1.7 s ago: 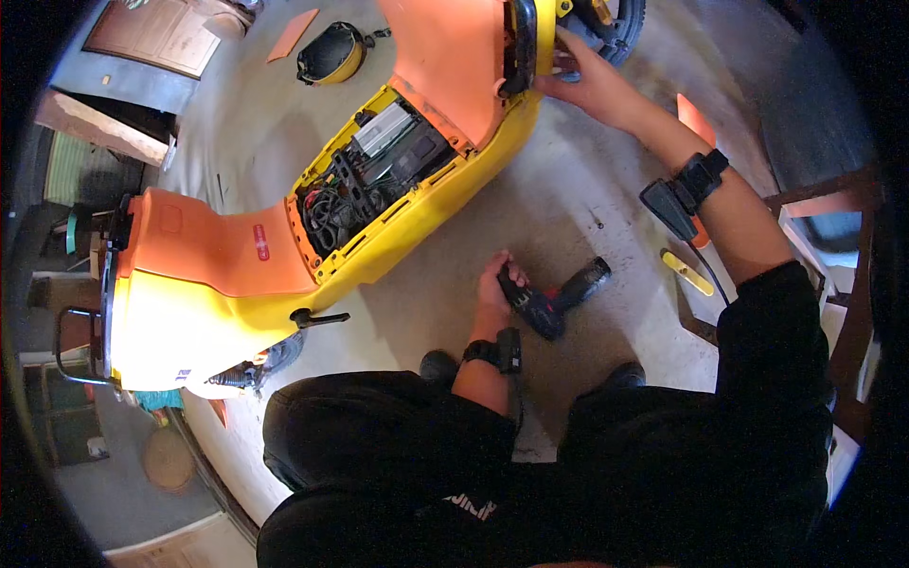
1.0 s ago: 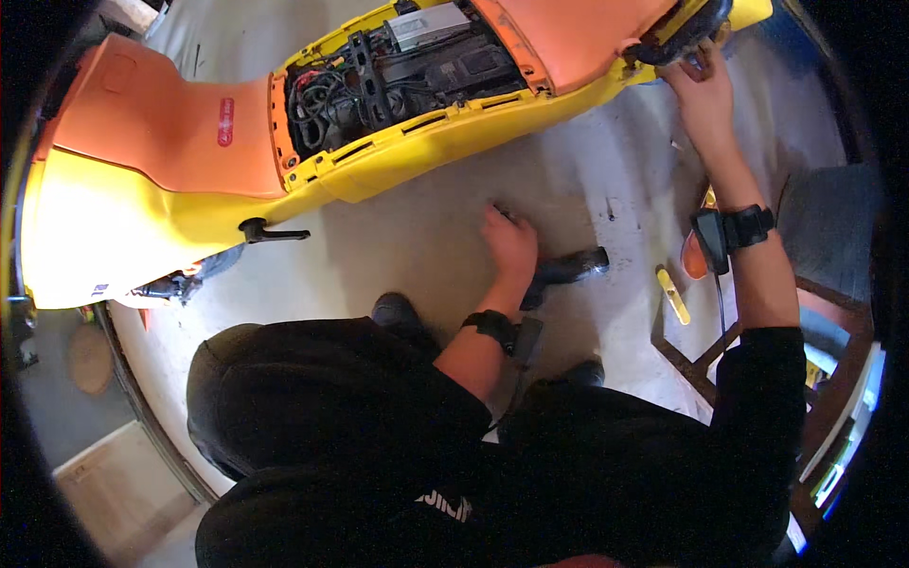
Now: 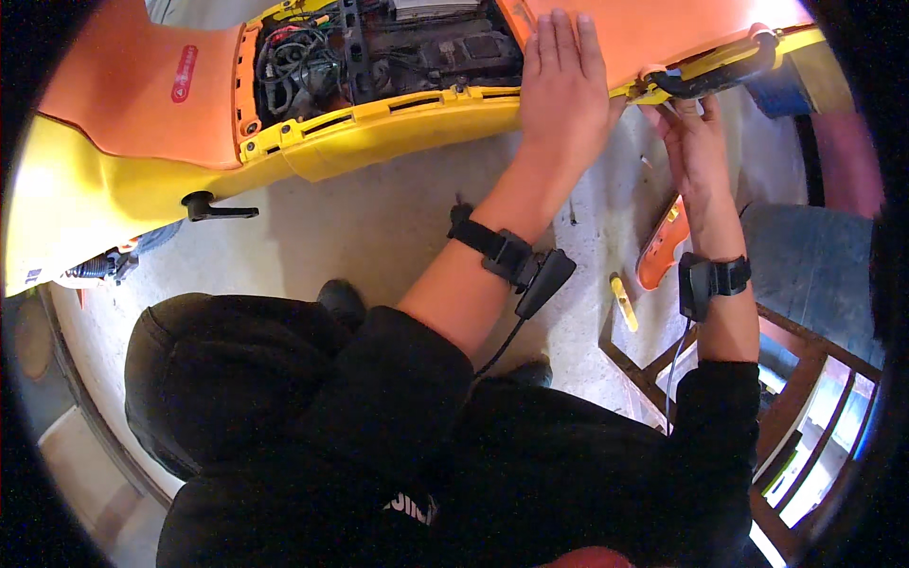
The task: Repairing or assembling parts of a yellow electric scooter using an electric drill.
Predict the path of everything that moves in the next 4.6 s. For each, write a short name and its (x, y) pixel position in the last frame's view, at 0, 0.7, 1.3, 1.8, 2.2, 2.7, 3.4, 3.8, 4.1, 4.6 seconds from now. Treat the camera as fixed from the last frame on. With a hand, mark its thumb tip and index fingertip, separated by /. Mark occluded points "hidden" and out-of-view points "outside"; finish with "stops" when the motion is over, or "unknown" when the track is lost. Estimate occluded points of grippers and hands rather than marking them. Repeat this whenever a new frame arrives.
orange scooter leg shield panel: (646, 26) (621, 48) (578, 16) outside outside outside outside outside outside outside
yellow scooter front fairing: (795, 40) (762, 65) (639, 61) (707, 22) (705, 12) (734, 1) (759, 3) (773, 13) (769, 11) (762, 10)
left hand: (621, 101)/(585, 16) (611, 100)/(571, 26) (603, 100)/(564, 23) (626, 97)/outside unknown
right hand: (676, 83)/(675, 71) (667, 77)/(678, 66) (642, 71)/(656, 55) (643, 63)/(668, 30) (631, 61)/(660, 34) (684, 40)/(686, 16) (748, 10)/outside outside/(764, 6) outside/(773, 39) (678, 2)/(765, 40)

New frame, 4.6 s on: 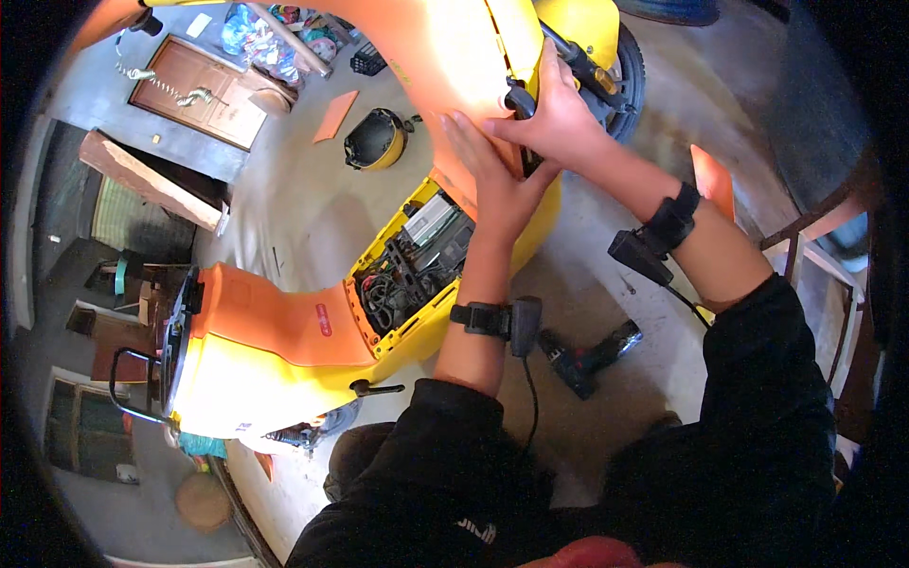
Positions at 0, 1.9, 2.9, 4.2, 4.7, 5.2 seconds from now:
orange scooter leg shield panel: (447, 64) (453, 104) (471, 116) (450, 58) (439, 39) (474, 41)
yellow scooter front fairing: (520, 35) (535, 64) (543, 139) (517, 39) (521, 9) outside
left hand: (549, 161)/(451, 119) (555, 139)/(462, 131) (556, 156)/(463, 115) (556, 168)/(462, 143) (567, 159)/(485, 134) (579, 154)/(493, 141)
right hand: (490, 123)/(556, 41) (499, 115)/(537, 40) (532, 167)/(534, 121) (537, 176)/(543, 123) (555, 159)/(548, 127) (605, 148)/(608, 151)

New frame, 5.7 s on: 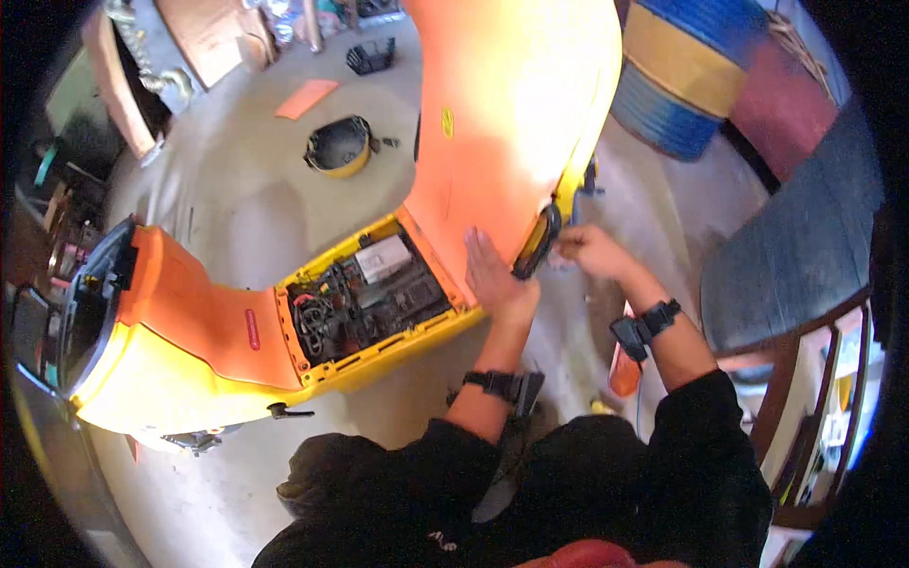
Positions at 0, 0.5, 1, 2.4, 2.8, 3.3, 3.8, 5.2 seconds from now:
orange scooter leg shield panel: (504, 114) (497, 100) (505, 113) (492, 140) (493, 130) (494, 137) (482, 153) (501, 150)
yellow scooter front fairing: (594, 128) (594, 128) (594, 128) (567, 147) (564, 119) (560, 129) (564, 138) (631, 82)
left hand: (520, 268)/(476, 233) (514, 269)/(474, 238) (518, 266)/(476, 236) (514, 266)/(468, 232) (524, 256)/(468, 223) (524, 255)/(467, 223) (530, 254)/(465, 222) (567, 235)/(484, 180)
right hand: (560, 242)/(556, 246) outside outside (587, 101)/(588, 79) (515, 154)/(560, 118) (516, 160)/(566, 125) (514, 170)/(541, 150) (538, 152)/(553, 134)

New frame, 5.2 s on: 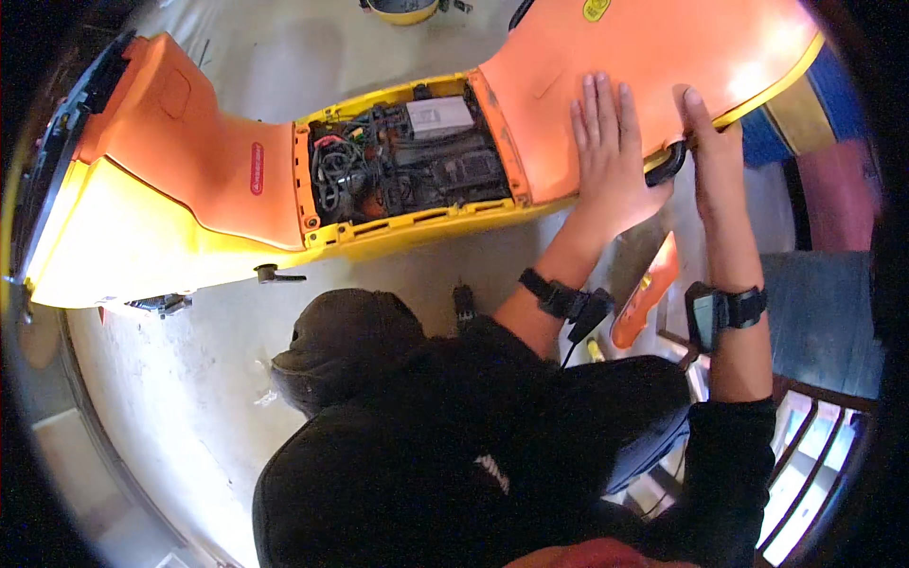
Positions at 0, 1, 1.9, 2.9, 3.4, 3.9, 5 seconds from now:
orange scooter leg shield panel: (639, 64) (618, 92) (635, 93) (619, 100) (589, 109) (570, 97) (648, 18)
yellow scooter front fairing: (774, 88) (743, 120) (775, 94) (736, 110) (682, 136) (593, 149) (675, 99)
left hand: (660, 178)/(616, 83) (661, 204)/(624, 100) (670, 196)/(609, 87) (607, 106)/(576, 64) (575, 110)/(539, 87) (552, 102)/(577, 95) (630, 103)/(594, 40)
right hand: (684, 90)/(692, 81) (694, 104)/(683, 103) (756, 91)/(722, 86) (719, 87)/(714, 86) (665, 143)/(667, 124) (575, 181)/(607, 152) (675, 136)/(686, 116)

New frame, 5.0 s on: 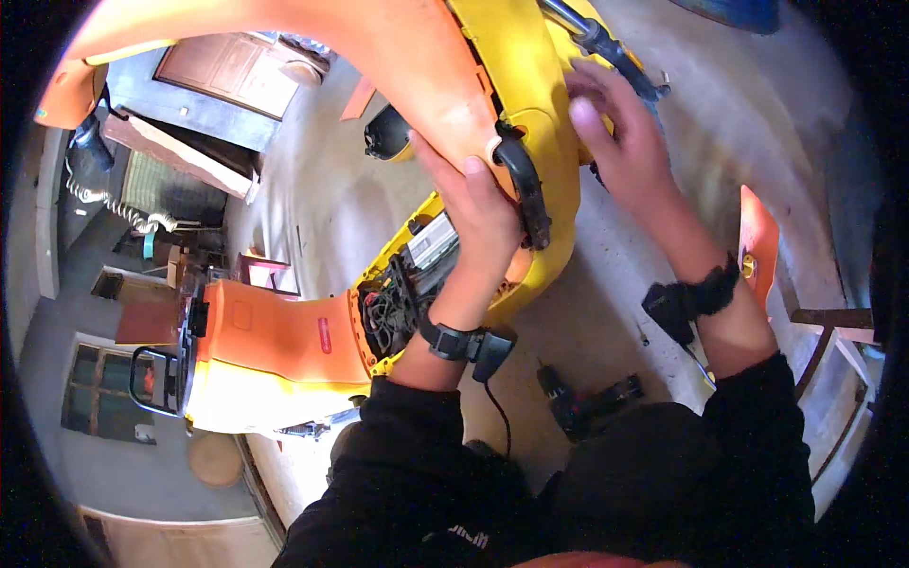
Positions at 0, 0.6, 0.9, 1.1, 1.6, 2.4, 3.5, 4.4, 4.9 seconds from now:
orange scooter leg shield panel: (405, 64) (410, 67) (406, 61) (417, 58) (414, 41) (394, 40) (414, 46) (419, 131) hidden
yellow scooter front fairing: (528, 78) (529, 76) (528, 104) (566, 139) (567, 151) (553, 159) (572, 178) (570, 208) hidden
left hand: (458, 152)/(415, 120) (474, 141)/(405, 100) (458, 136)/(426, 92) (460, 129)/(447, 90) (452, 139)/(459, 95) (433, 140)/(456, 93) (454, 134)/(466, 93) (462, 130)/(433, 97) unknown
right hand: (558, 115)/(572, 72) (499, 65)/(493, 24) (494, 69)/(491, 47) (535, 114)/(513, 58) (556, 99)/(550, 96) (575, 88)/(549, 115) (580, 162)/(534, 161) (576, 159)/(544, 151) (586, 199)/(589, 193)

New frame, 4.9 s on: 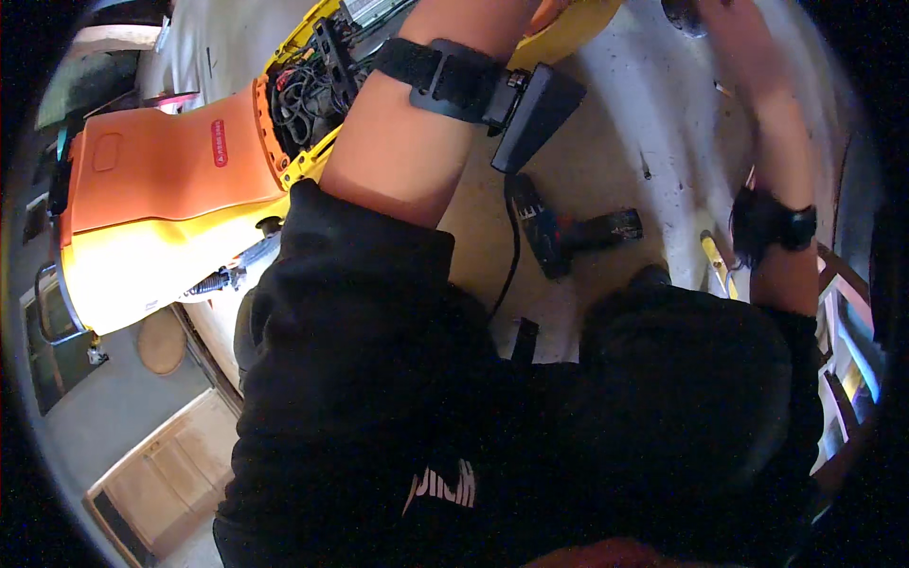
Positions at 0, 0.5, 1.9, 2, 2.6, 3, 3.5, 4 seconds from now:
blue and black cordless drill: (562, 236) (554, 229) (868, 230) (864, 219) hidden (840, 125) (819, 101) (835, 108)
right hand: outside (552, 232)/(526, 199) (840, 284)/(829, 163) (832, 281)/(819, 168) (841, 212)/(824, 122) (724, 124)/(778, 43) (720, 112)/(741, 24) (722, 115)/(760, 29)

